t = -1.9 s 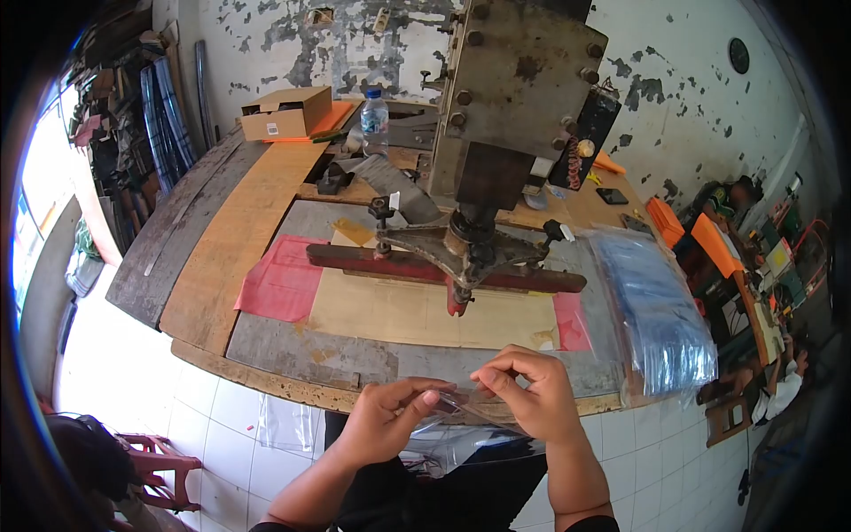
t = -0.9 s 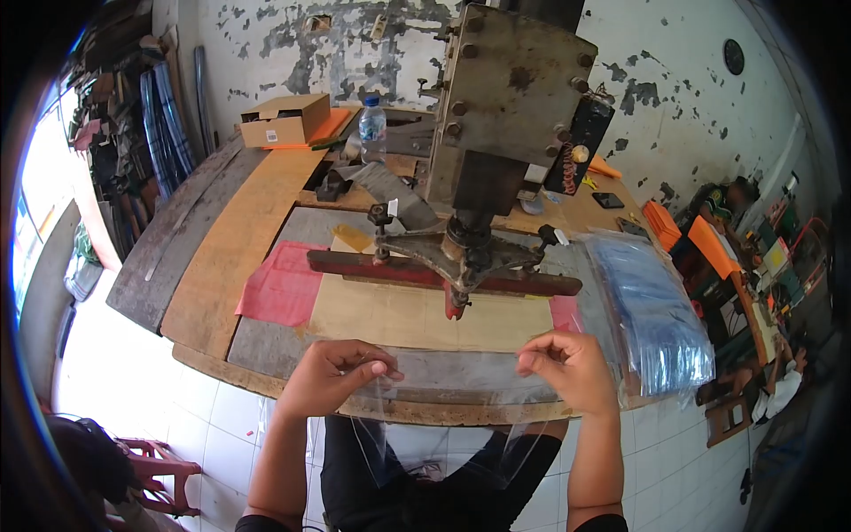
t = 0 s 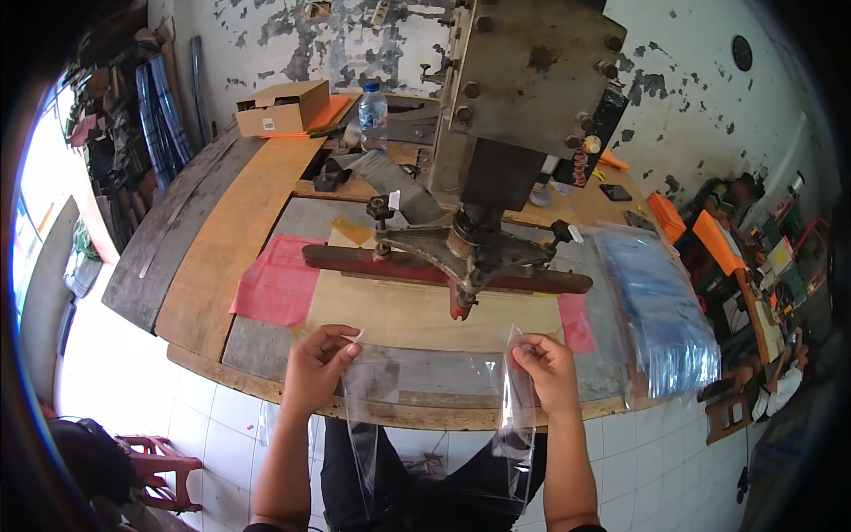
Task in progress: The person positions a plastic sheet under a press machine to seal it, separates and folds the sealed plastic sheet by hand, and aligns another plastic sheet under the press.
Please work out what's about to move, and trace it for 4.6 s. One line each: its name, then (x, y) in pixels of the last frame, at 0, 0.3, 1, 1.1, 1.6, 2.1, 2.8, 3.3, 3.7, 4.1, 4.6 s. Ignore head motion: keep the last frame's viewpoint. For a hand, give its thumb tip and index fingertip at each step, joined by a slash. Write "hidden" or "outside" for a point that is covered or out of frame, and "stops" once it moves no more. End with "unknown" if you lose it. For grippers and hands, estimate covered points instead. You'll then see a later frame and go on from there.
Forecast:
folded clear plastic sheet: (439, 423) (445, 418) (443, 405) (446, 405) (453, 404) (475, 427) (454, 448) (442, 437) (427, 435) (429, 433) (463, 422)
left hand: (356, 347)/(353, 337) (373, 366)/(367, 337) (381, 394)/(361, 329) (384, 394)/(366, 336) (387, 419)/(387, 399) (392, 420)/(409, 390) (386, 414)/(391, 386) (414, 387)/(413, 371) (437, 406)/(431, 368) (428, 396)/(433, 373) (295, 449)/(365, 364)
right hand: (515, 354)/(512, 342) (525, 351)/(524, 340) (536, 340)/(531, 338) (540, 337)/(534, 336) (554, 338)/(549, 335) (525, 407)/(566, 358) (532, 419)/(535, 411) (494, 434)/(499, 395) (465, 422)/(469, 409) (468, 424)/(469, 415) (560, 393)/(558, 390)

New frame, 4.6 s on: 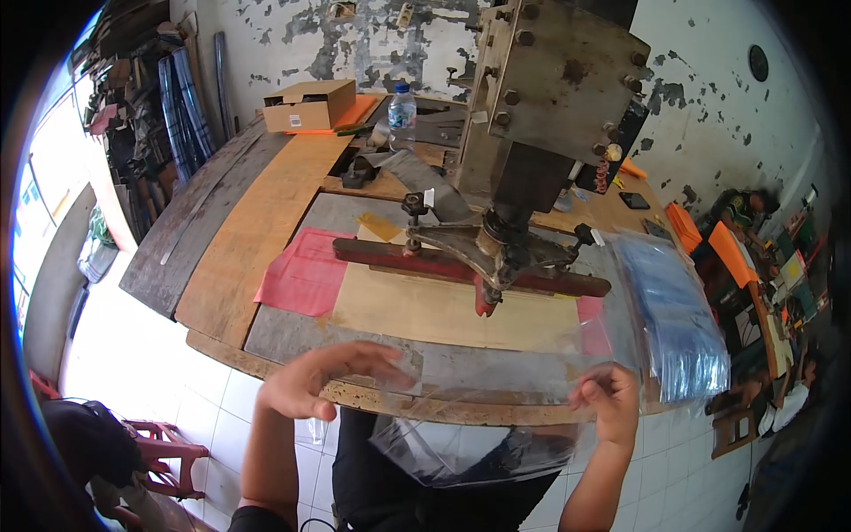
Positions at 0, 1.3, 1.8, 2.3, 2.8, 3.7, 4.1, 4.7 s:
folded clear plastic sheet: (485, 415) (466, 400) stops
left hand: (325, 432)/(396, 353) (401, 328)/(406, 315) (386, 324)/(396, 318) (385, 323)/(395, 318) (383, 331)/(391, 321) (392, 330)/(395, 318) stops
right hand: (579, 389)/(577, 386) (559, 353)/(552, 355) stops

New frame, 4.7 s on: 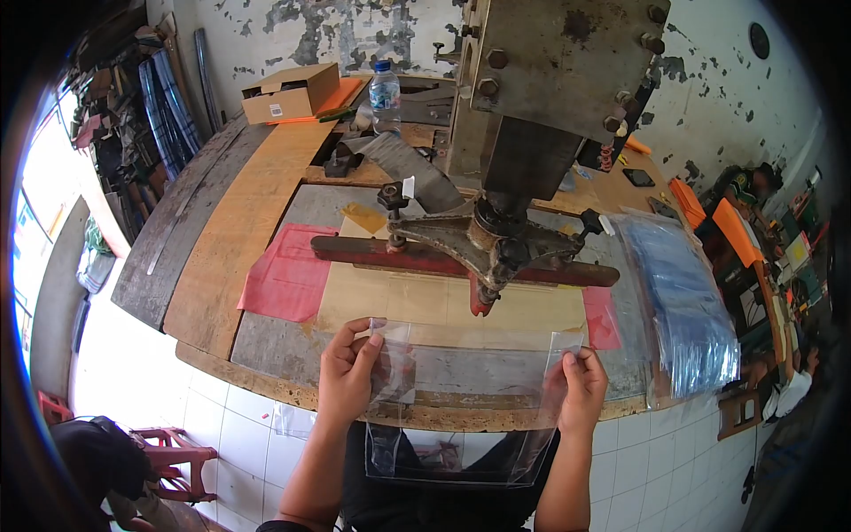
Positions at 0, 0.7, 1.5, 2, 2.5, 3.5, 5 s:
folded clear plastic sheet: (464, 406) (464, 405) (466, 410) (465, 410) (460, 410) (470, 431) (465, 404)
left hand: (375, 336)/(380, 324) (376, 337)/(379, 323) (399, 351)/(395, 336) (399, 351)/(397, 338) (394, 349)/(395, 342) (475, 407)/(454, 376) (370, 335)/(382, 330)
right hand: (569, 355)/(563, 356) (570, 354)/(563, 362) (564, 356)/(559, 361) (565, 358)/(560, 363) (562, 360)/(559, 363) (496, 402)/(500, 394) (573, 351)/(570, 353)

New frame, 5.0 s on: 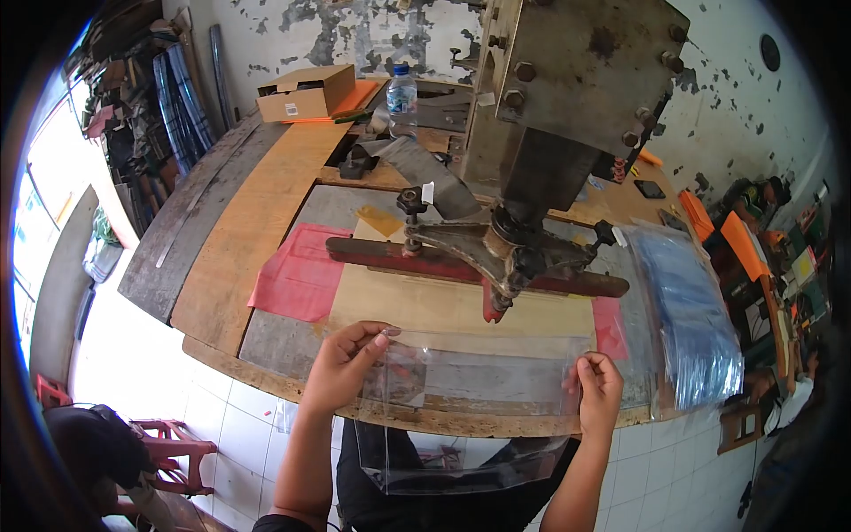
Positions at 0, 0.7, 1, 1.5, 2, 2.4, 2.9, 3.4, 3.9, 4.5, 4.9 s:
folded clear plastic sheet: (472, 410) (471, 408) (434, 408) (235, 457) (266, 456) (274, 449) (294, 423) (294, 423) hidden hidden hidden
left hand: (383, 338)/(395, 333) (384, 342)/(393, 336) (323, 368)/(336, 357) (168, 446)/(173, 444) (236, 446)/(236, 446) (239, 440)/(236, 442) (229, 383)/(226, 387) (345, 468)/(345, 470) (308, 413)/(313, 416) (353, 346)/(314, 298) (359, 351)/(341, 312)
right hand: (582, 360)/(578, 362) (584, 362)/(579, 364) (581, 368)/(575, 368) (573, 371)/(568, 371) (573, 371)/(566, 372) (572, 371)/(565, 370) (571, 369)/(566, 370) (571, 371)/(567, 371) (567, 374)/(564, 373) (525, 400)/(558, 346) (532, 396)/(577, 344)

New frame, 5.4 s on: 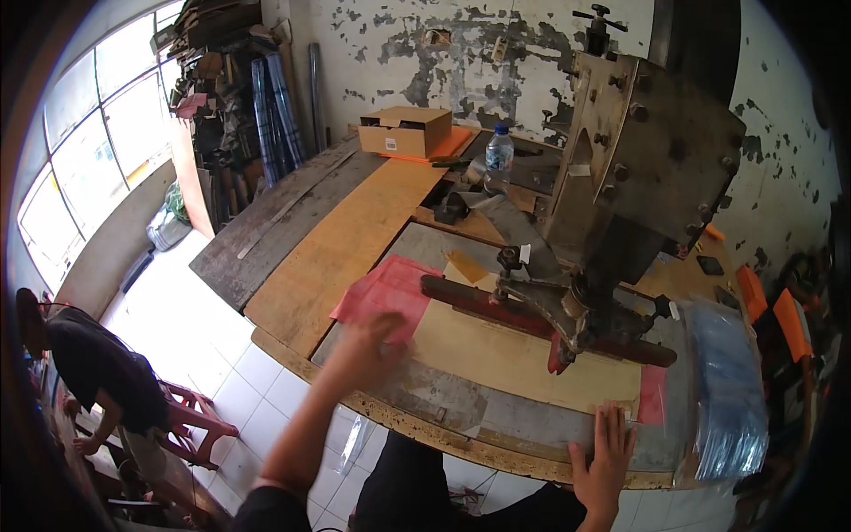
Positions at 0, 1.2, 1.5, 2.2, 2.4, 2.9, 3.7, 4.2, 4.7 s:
clear plastic sheet: hidden hidden hidden hidden hidden (726, 395) (639, 453) (541, 474) (512, 431)
left hand: (407, 352)/(405, 325) (350, 234)/(355, 230) (350, 235)/(353, 225) (351, 316)/(350, 294) (374, 373)/(378, 345) (375, 362)/(370, 342) (421, 458)/(417, 417) (465, 480)/(476, 466) (454, 394)/(475, 384)
right hand: (573, 448)/(603, 410) (573, 444)/(601, 411) (576, 445)/(600, 415) (690, 426)/(705, 409) (730, 412)/(754, 404) (738, 412)/(738, 416) (614, 471)/(631, 446) (512, 509)/(529, 469) (525, 460)/(541, 422)

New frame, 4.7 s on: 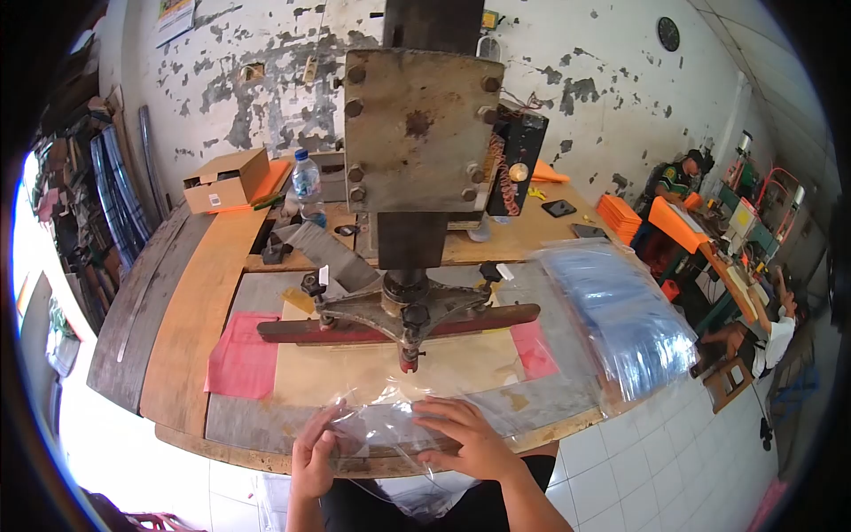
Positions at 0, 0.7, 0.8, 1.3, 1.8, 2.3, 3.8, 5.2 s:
clear plastic sheet: (392, 439) (388, 452) (388, 453) (391, 453) (401, 449) (421, 456) (439, 478) (423, 485)
left hand: (320, 426)/(339, 408) (340, 448)/(337, 420) (330, 461)/(338, 420) (338, 483)/(328, 412) (367, 491)/(340, 418) (367, 465)/(364, 442) (214, 461)/(208, 462) (235, 483)/(227, 490)
right hand: (421, 460)/(415, 421) (434, 471)/(435, 462) (445, 462)/(446, 461) (456, 434)/(441, 426) (457, 439)/(454, 442) (538, 433)/(516, 435) (643, 394)/(645, 396) (621, 402)/(625, 391)

